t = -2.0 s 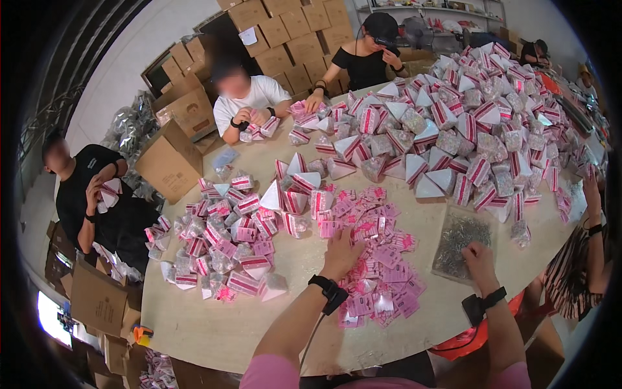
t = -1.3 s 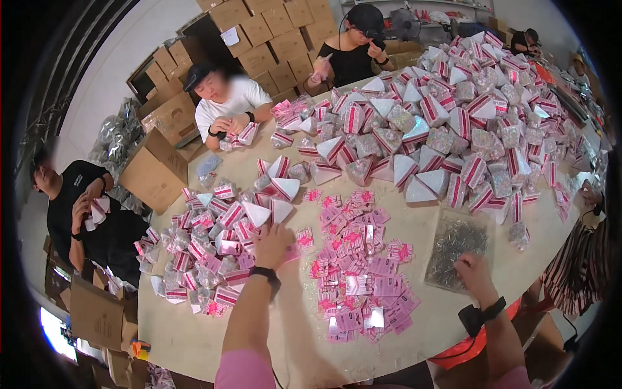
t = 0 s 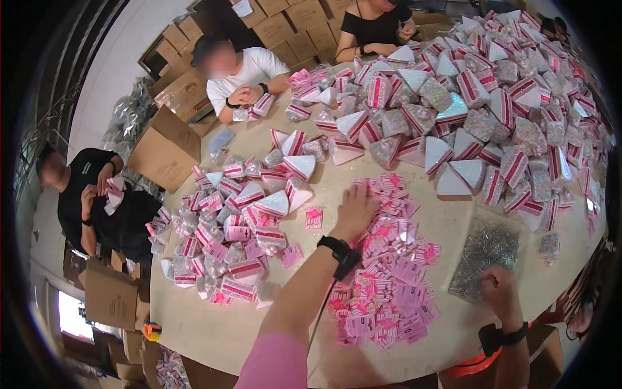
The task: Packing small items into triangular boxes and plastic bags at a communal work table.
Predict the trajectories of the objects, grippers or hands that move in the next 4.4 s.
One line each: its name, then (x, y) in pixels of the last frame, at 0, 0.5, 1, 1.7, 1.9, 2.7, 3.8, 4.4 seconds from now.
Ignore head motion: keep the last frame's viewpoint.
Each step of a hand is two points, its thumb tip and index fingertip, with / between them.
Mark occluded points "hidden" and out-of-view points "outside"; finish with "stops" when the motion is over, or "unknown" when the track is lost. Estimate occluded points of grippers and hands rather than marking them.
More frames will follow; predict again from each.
bright pink patterned tag: (314, 218) (314, 218) (325, 214) (323, 261) (333, 264) hidden hidden hidden
left hand: (377, 200)/(363, 182) (283, 247)/(279, 239) (339, 232)/(332, 216) (312, 268)/(306, 252) (329, 277)/(326, 259) (365, 376)/(367, 369) (380, 362)/(376, 358) (355, 283)/(355, 291)
right hand: (489, 280)/(486, 279) (498, 274)/(495, 273) (503, 274)/(500, 268) (498, 274)/(495, 275) (499, 277)/(496, 279) (381, 379)/(380, 373) (391, 365)/(390, 363) (423, 354)/(420, 355)

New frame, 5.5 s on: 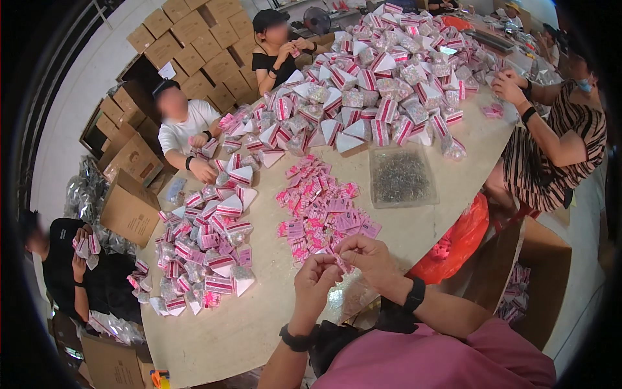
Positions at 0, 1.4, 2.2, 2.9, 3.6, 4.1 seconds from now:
pyramid packet of colorful beads: (350, 144) (350, 144) (350, 144) (350, 144) (317, 246) (315, 260)
pink paper tag: (342, 263) (321, 259) (395, 269) (409, 273) (402, 271) hidden
left hand: (330, 263)/(332, 262) (327, 272)/(326, 279) (330, 186)/(325, 187) (348, 155)/(342, 140) (297, 240)/(315, 227) (307, 270)/(306, 238)
right hand: (343, 254)/(341, 253) (336, 281)/(335, 274) (376, 239)/(373, 248) (389, 256)/(382, 257) (376, 253)/(368, 254) (342, 270)/(336, 262)

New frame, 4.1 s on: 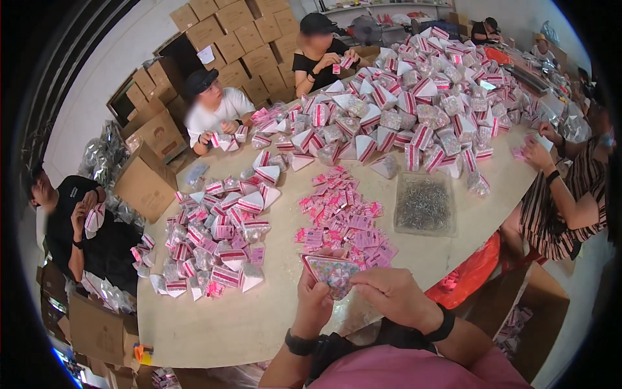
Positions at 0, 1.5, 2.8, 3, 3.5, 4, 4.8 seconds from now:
left hand: (325, 283)/(327, 251) (339, 299)/(321, 261) (215, 267)/(202, 250) outside/(303, 385) outside outside (344, 386)/(338, 375)
right hand: (359, 289)/(354, 280) (361, 294)/(354, 289) (362, 291)/(361, 287) (354, 299)/(355, 297) (417, 226)/(416, 225) (427, 217)/(423, 214) (429, 211)/(427, 209)

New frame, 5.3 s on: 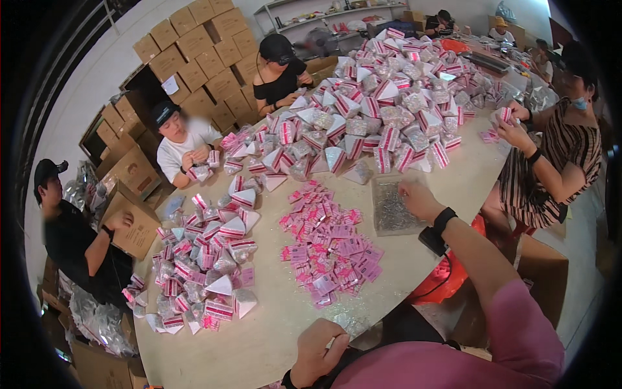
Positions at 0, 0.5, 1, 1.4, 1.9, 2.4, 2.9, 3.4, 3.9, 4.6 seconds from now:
pink printed tags: hidden hidden hidden hidden hidden (302, 279) (311, 288) (323, 290) (324, 290) (342, 297)
left hand: (346, 335)/(343, 334) (353, 320)/(349, 317) (346, 284)/(347, 283) (351, 299)/(353, 304) (336, 297)/(327, 286) (312, 279)/(302, 263) (307, 298)/(304, 271) (322, 301)/(314, 273) (323, 300)/(317, 274) (333, 310)/(313, 289)
right hand: (408, 196)/(403, 190) (404, 202)/(400, 196) (358, 269)/(353, 258) (359, 291)/(356, 286) (378, 283)/(375, 281) (377, 288)/(375, 286) (357, 279)/(355, 278) (352, 278)/(352, 279) stops

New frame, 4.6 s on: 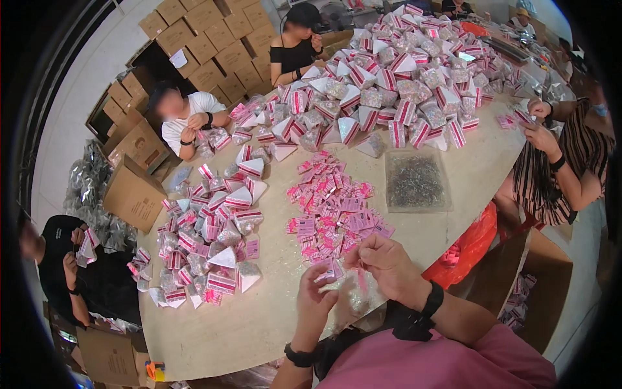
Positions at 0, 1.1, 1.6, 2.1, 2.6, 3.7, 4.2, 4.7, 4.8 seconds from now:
pyramid packet of pastel beads: (370, 145) (370, 145) (370, 145) (370, 145) (370, 145) (321, 237) (311, 262) (305, 263) (301, 262)
pink printed tags: (350, 275) (387, 309) (398, 299) (408, 290) (415, 282) (410, 283) hidden hidden hidden
left hand: (339, 288)/(320, 264) (351, 301)/(350, 284) (347, 283)/(345, 290) (341, 249)/(343, 257) (363, 157)/(369, 134) (302, 251)/(301, 230) (316, 280)/(287, 248) (314, 282)/(284, 254) (309, 282)/(286, 254)
right hand: (361, 253)/(359, 252) (351, 291)/(355, 298) (351, 291)/(351, 285) (368, 268)/(365, 265) (399, 260)/(391, 261) (388, 263)/(383, 262) (341, 277)/(333, 271) (330, 280)/(323, 276) (325, 280)/(321, 277)

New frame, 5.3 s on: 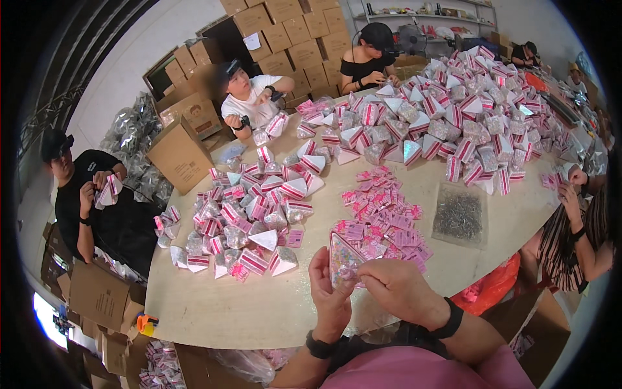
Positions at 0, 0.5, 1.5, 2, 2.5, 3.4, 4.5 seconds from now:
pyramid packet of pastel beads: (343, 261) (343, 262) (364, 271) (366, 278) (370, 277) (375, 276) (364, 275)
left hand: (352, 279)/(324, 249) (356, 280)/(323, 251) (364, 286)/(352, 255) (365, 288)/(357, 260) (369, 282)/(367, 262) (384, 297)/(364, 256) (377, 288)/(341, 256)
right hand: (365, 278)/(362, 273) (369, 278)/(369, 277) (375, 243)/(373, 237) (380, 254)/(379, 247) (366, 269)/(364, 262) (380, 249)/(379, 245) (386, 293)/(384, 288)

